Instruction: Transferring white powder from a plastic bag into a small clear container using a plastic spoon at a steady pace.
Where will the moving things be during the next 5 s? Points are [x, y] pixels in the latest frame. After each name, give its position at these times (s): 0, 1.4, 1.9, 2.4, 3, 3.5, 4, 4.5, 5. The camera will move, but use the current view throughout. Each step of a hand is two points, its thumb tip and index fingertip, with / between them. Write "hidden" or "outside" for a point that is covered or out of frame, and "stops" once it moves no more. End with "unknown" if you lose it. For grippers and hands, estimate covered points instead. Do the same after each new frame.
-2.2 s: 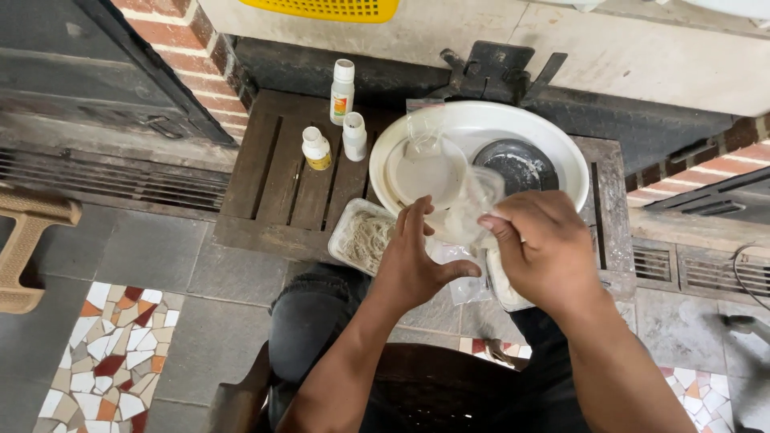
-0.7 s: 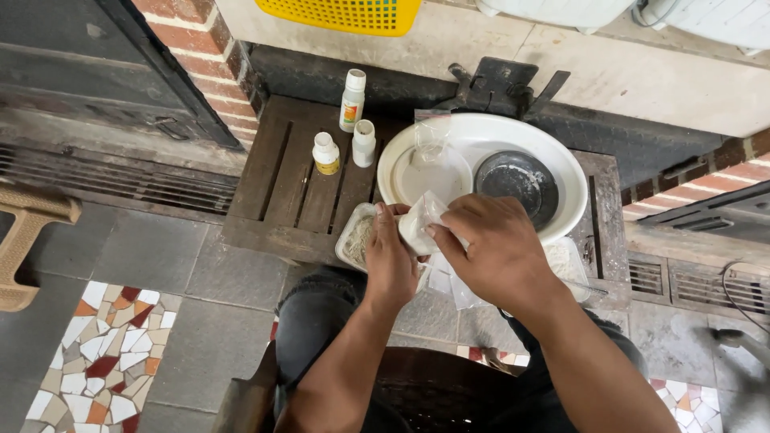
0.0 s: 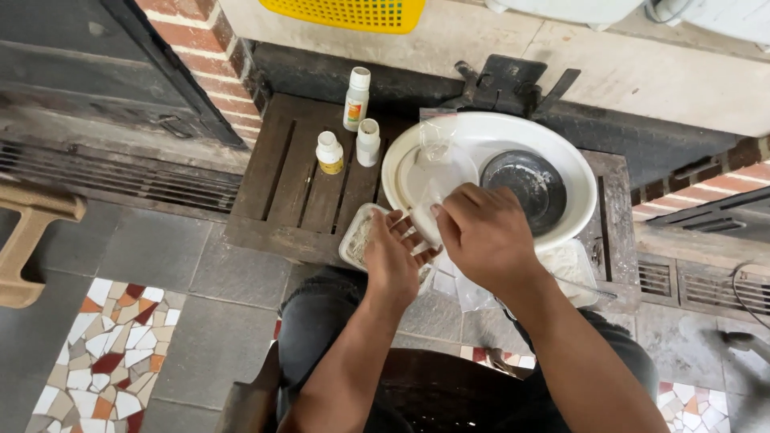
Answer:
small clear plastic bag of white powder: [431, 207] [415, 209] [389, 198] [374, 194] [369, 192] [367, 190] [369, 191] [371, 193] [382, 198]
white plastic spoon: hidden [426, 264] [433, 269] [402, 257] [383, 268] [394, 247] [416, 243] [419, 255] [419, 260]
left hand: [372, 210]/[402, 211] [436, 238]/[412, 186] [417, 224]/[385, 176] [407, 214]/[364, 171] [400, 209]/[358, 170] [394, 207]/[356, 169] [397, 209]/[357, 171] [401, 212]/[361, 171] [407, 219]/[370, 176]
right hand: [443, 201]/[449, 225] [443, 255]/[460, 217] [427, 275]/[426, 264] [411, 269]/[405, 264] [388, 277]/[389, 276] [400, 260]/[398, 257] [418, 259]/[412, 255] [426, 274]/[423, 269] [428, 272]/[422, 266]

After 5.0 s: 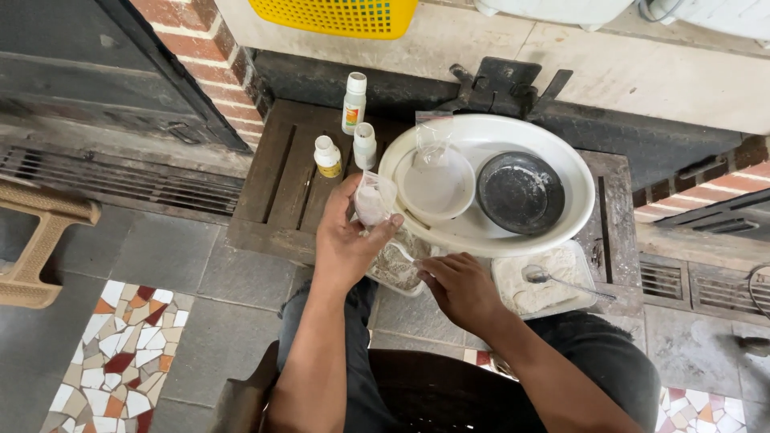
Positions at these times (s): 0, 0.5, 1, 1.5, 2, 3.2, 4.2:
white plastic spoon: [414, 261] [415, 257] [416, 259] [417, 257] [418, 258] [423, 249] [458, 243]
left hand: [398, 220]/[363, 179] [396, 221]/[361, 179] [399, 222]/[366, 178] [400, 223]/[370, 179] [404, 223]/[380, 180] [402, 222]/[364, 173] [393, 211]/[357, 171]
right hand: [423, 273]/[417, 267] [426, 271]/[422, 265] [425, 271]/[423, 267] [427, 269]/[424, 262] [426, 269]/[424, 261] [433, 258]/[432, 253] [499, 238]/[483, 242]

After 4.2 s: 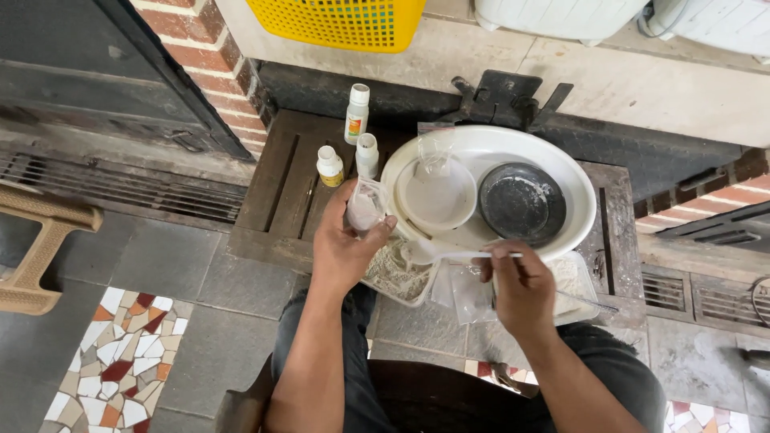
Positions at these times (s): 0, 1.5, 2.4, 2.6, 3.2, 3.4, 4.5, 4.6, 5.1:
small clear plastic bag of white powder: [366, 207] [375, 213] [377, 214] [378, 214] [376, 214] [376, 213] [403, 231] [406, 234] [396, 226]
white plastic spoon: [460, 254] [422, 268] [425, 261] [430, 259] [426, 264] [429, 261] [487, 249] [485, 248] [469, 255]
left hand: [395, 221]/[360, 182] [400, 229]/[373, 191] [401, 231]/[372, 189] [403, 231]/[371, 190] [404, 232]/[372, 191] [401, 231]/[370, 190] [421, 253]/[405, 208] [426, 259]/[412, 212] [420, 246]/[405, 206]
right hand: [500, 250]/[485, 254] [432, 272]/[430, 267] [435, 267]/[435, 262] [446, 262]/[442, 258] [434, 271]/[433, 267] [441, 267]/[440, 262] [528, 263]/[516, 253] [518, 266]/[509, 256] [510, 279]/[499, 274]

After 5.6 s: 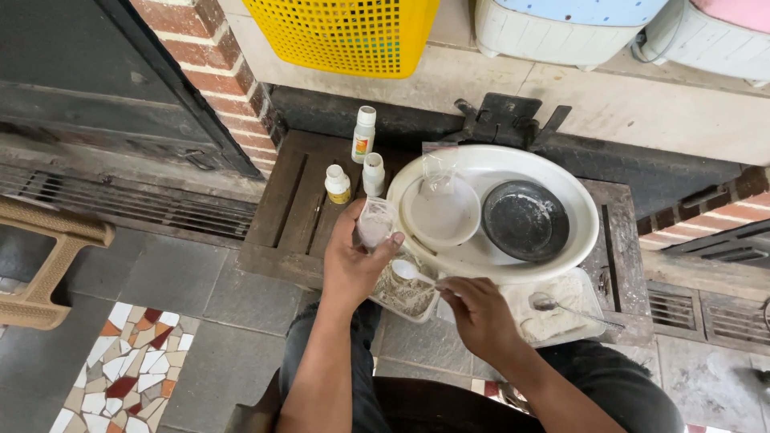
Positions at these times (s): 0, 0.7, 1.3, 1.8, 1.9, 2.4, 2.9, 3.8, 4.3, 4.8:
right hand: [443, 297]/[437, 285] [436, 300]/[431, 287] [440, 297]/[433, 284] [435, 297]/[431, 285] [435, 298]/[430, 286] [440, 293]/[435, 283] [437, 295]/[433, 282] [433, 293]/[426, 285] [433, 287]/[432, 281] [447, 278]/[443, 272]

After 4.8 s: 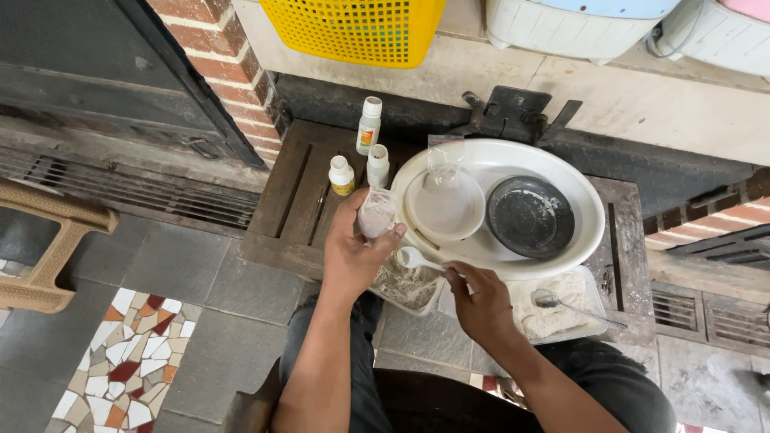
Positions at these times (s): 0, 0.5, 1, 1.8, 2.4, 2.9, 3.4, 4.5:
small clear plastic bag of white powder: [377, 214] [380, 213] [412, 241] [377, 216] stops
white plastic spoon: [433, 265] [483, 259] [459, 262] [421, 278] [425, 278] [428, 277] stops
left hand: [401, 230]/[369, 194] [401, 230]/[372, 190] [433, 266]/[424, 219] [397, 231]/[372, 194] stops
right hand: [450, 273]/[446, 267] [530, 278]/[518, 262] [499, 286]/[480, 278] [433, 289]/[430, 280] [439, 290]/[434, 280] [443, 291]/[437, 280] [444, 298]/[435, 284] [441, 289]/[437, 280]

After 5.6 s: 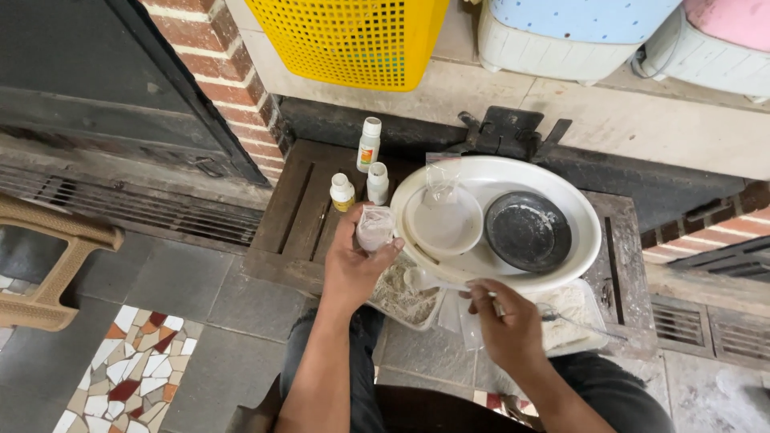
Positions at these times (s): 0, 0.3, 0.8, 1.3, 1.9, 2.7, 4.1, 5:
small clear plastic bag of white powder: [375, 229] [387, 236] [411, 250] [375, 229] stops
white plastic spoon: [452, 285] [485, 278] [452, 274] [444, 285] [428, 288] stops
left hand: [397, 243]/[377, 209] [410, 252]/[394, 213] [430, 272]/[417, 228] [395, 242]/[374, 210] stops
right hand: [474, 296]/[469, 284] [531, 298]/[520, 284] [485, 298]/[468, 290] [473, 304]/[464, 296] [446, 301]/[437, 291] [448, 299]/[441, 289] [447, 306]/[441, 294] [444, 308]/[438, 298]

